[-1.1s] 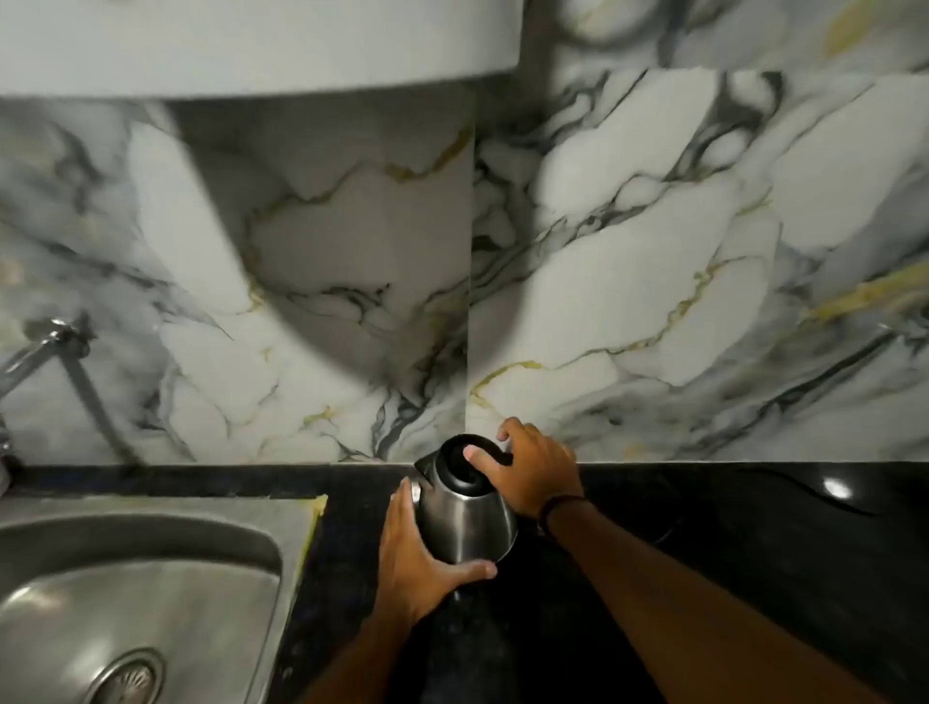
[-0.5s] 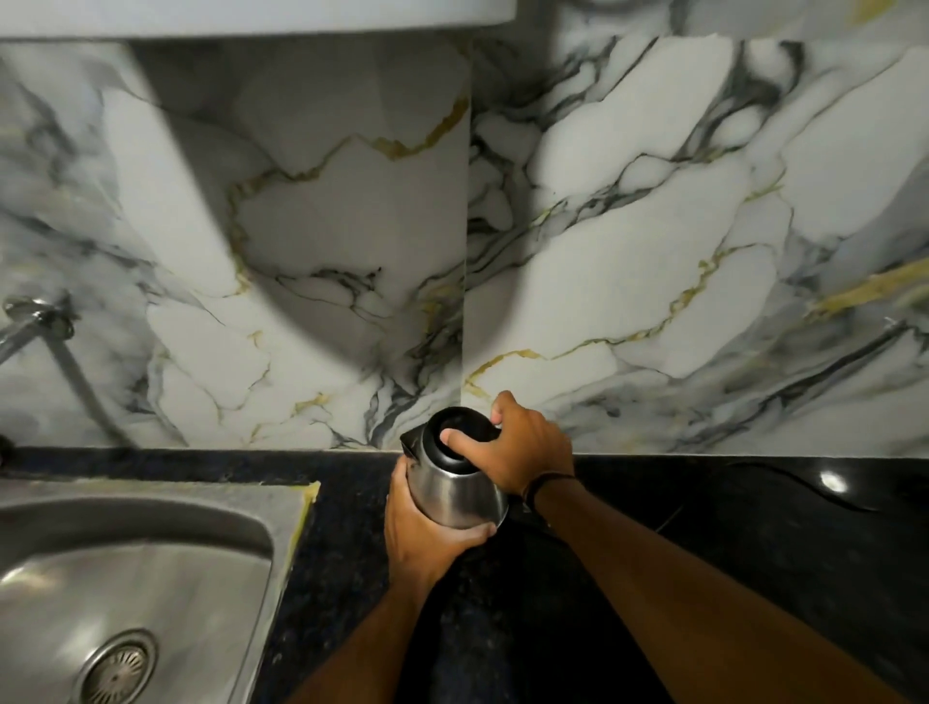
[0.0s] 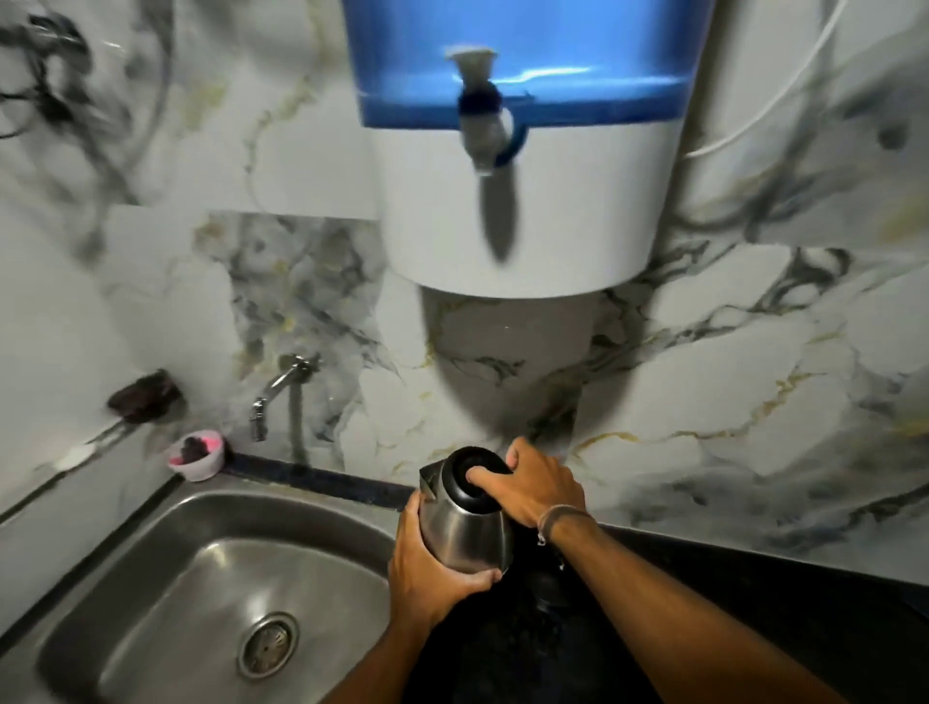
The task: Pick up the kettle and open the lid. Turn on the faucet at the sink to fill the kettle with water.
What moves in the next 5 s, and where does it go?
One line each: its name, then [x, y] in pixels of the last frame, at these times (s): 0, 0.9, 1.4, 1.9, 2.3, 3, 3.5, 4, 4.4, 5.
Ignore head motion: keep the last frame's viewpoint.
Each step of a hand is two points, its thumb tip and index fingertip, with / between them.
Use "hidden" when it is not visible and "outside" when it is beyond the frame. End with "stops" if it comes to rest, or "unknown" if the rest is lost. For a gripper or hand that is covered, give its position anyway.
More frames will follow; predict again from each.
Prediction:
steel kettle with black hinged lid: [466, 514] [236, 533] [227, 522] [240, 519] stops
left hand: [503, 582]/[435, 482] [252, 599]/[215, 520] [218, 458]/[224, 438] [268, 435]/[250, 424] [260, 441]/[262, 422] [260, 439]/[259, 432] stops
right hand: [470, 472]/[510, 476] [272, 479]/[264, 496] [269, 475]/[264, 489] [281, 468]/[291, 491] [278, 466]/[284, 489] [276, 463]/[287, 485] [284, 464]/[290, 485] [273, 459]/[289, 485] stops

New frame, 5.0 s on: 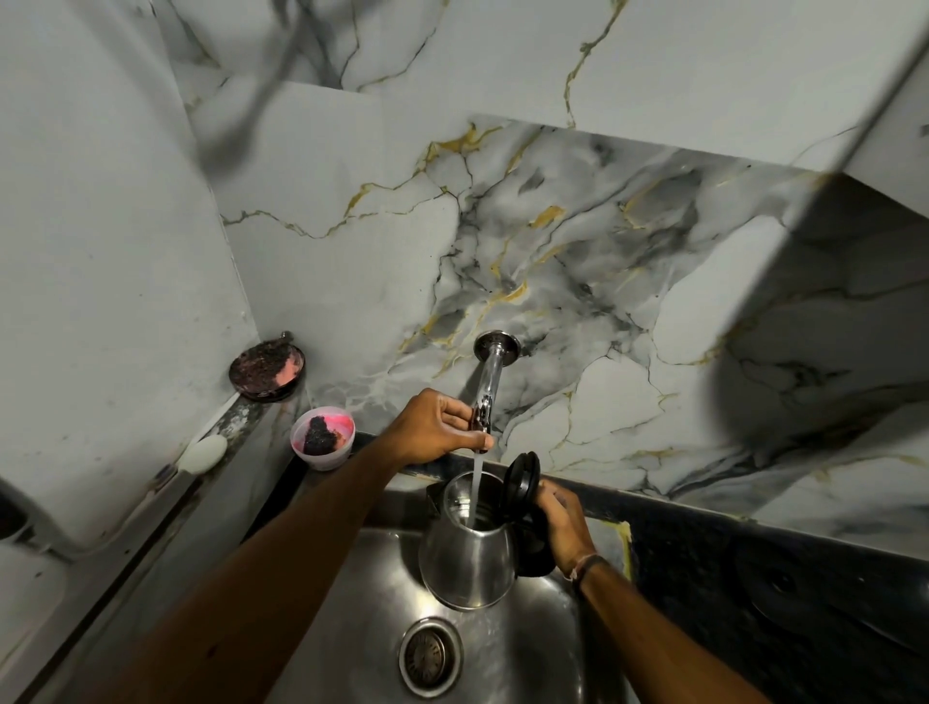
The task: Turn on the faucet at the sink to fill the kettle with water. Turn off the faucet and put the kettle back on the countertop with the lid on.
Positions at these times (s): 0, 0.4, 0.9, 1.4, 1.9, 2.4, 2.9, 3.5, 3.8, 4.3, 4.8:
steel kettle with black hinged lid: [469, 544] [469, 545] [469, 545] [469, 545] [469, 546] [470, 545] [470, 545] [476, 546] [489, 561] [618, 598] [871, 654]
left hand: [490, 449]/[484, 435] [490, 450]/[485, 435] [491, 449]/[486, 434] [490, 451]/[485, 436] [488, 449]/[484, 433] [489, 450]/[482, 436] [505, 438]/[468, 435] [448, 575]/[409, 485] [501, 622]/[466, 504] [635, 656]/[573, 548] outside/[756, 570]
right hand: [523, 484]/[519, 509] [523, 484]/[517, 507] [522, 485]/[517, 509] [524, 486]/[517, 508] [523, 487]/[517, 512] [523, 490]/[519, 511] [518, 490]/[516, 512] [526, 491]/[523, 516] [544, 504]/[537, 524] [697, 539]/[672, 555] [918, 601]/[906, 621]

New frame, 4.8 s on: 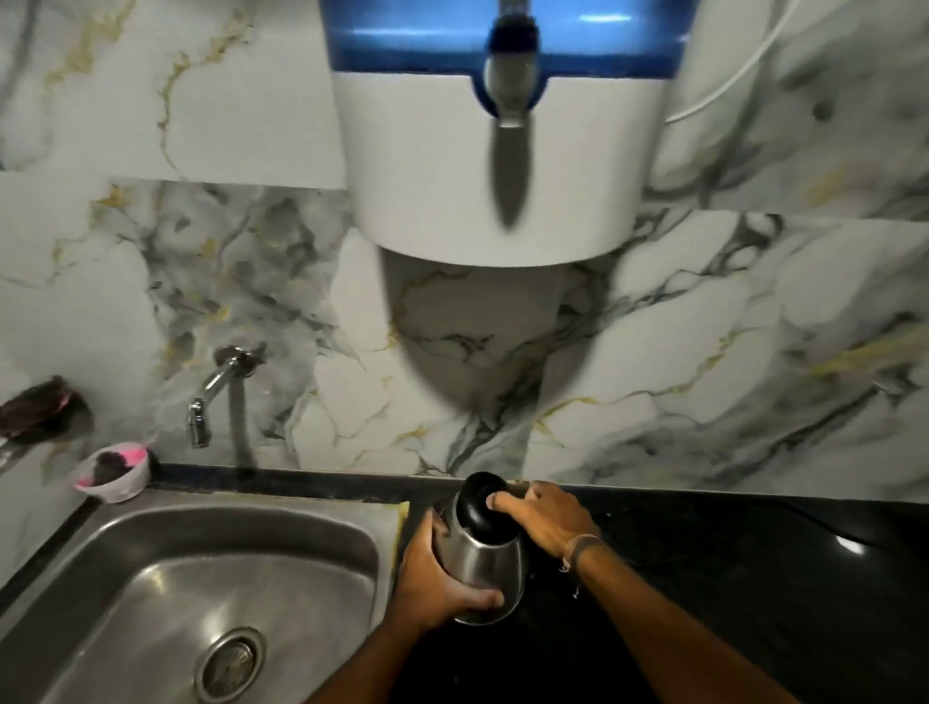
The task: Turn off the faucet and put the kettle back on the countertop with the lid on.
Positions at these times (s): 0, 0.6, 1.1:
steel kettle with black hinged lid: [482, 550] [551, 510] [547, 505]
left hand: [505, 601]/[437, 508] [571, 555]/[512, 489] [562, 544]/[516, 487]
right hand: [482, 495]/[514, 519] [563, 451]/[590, 480] [560, 451]/[585, 477]

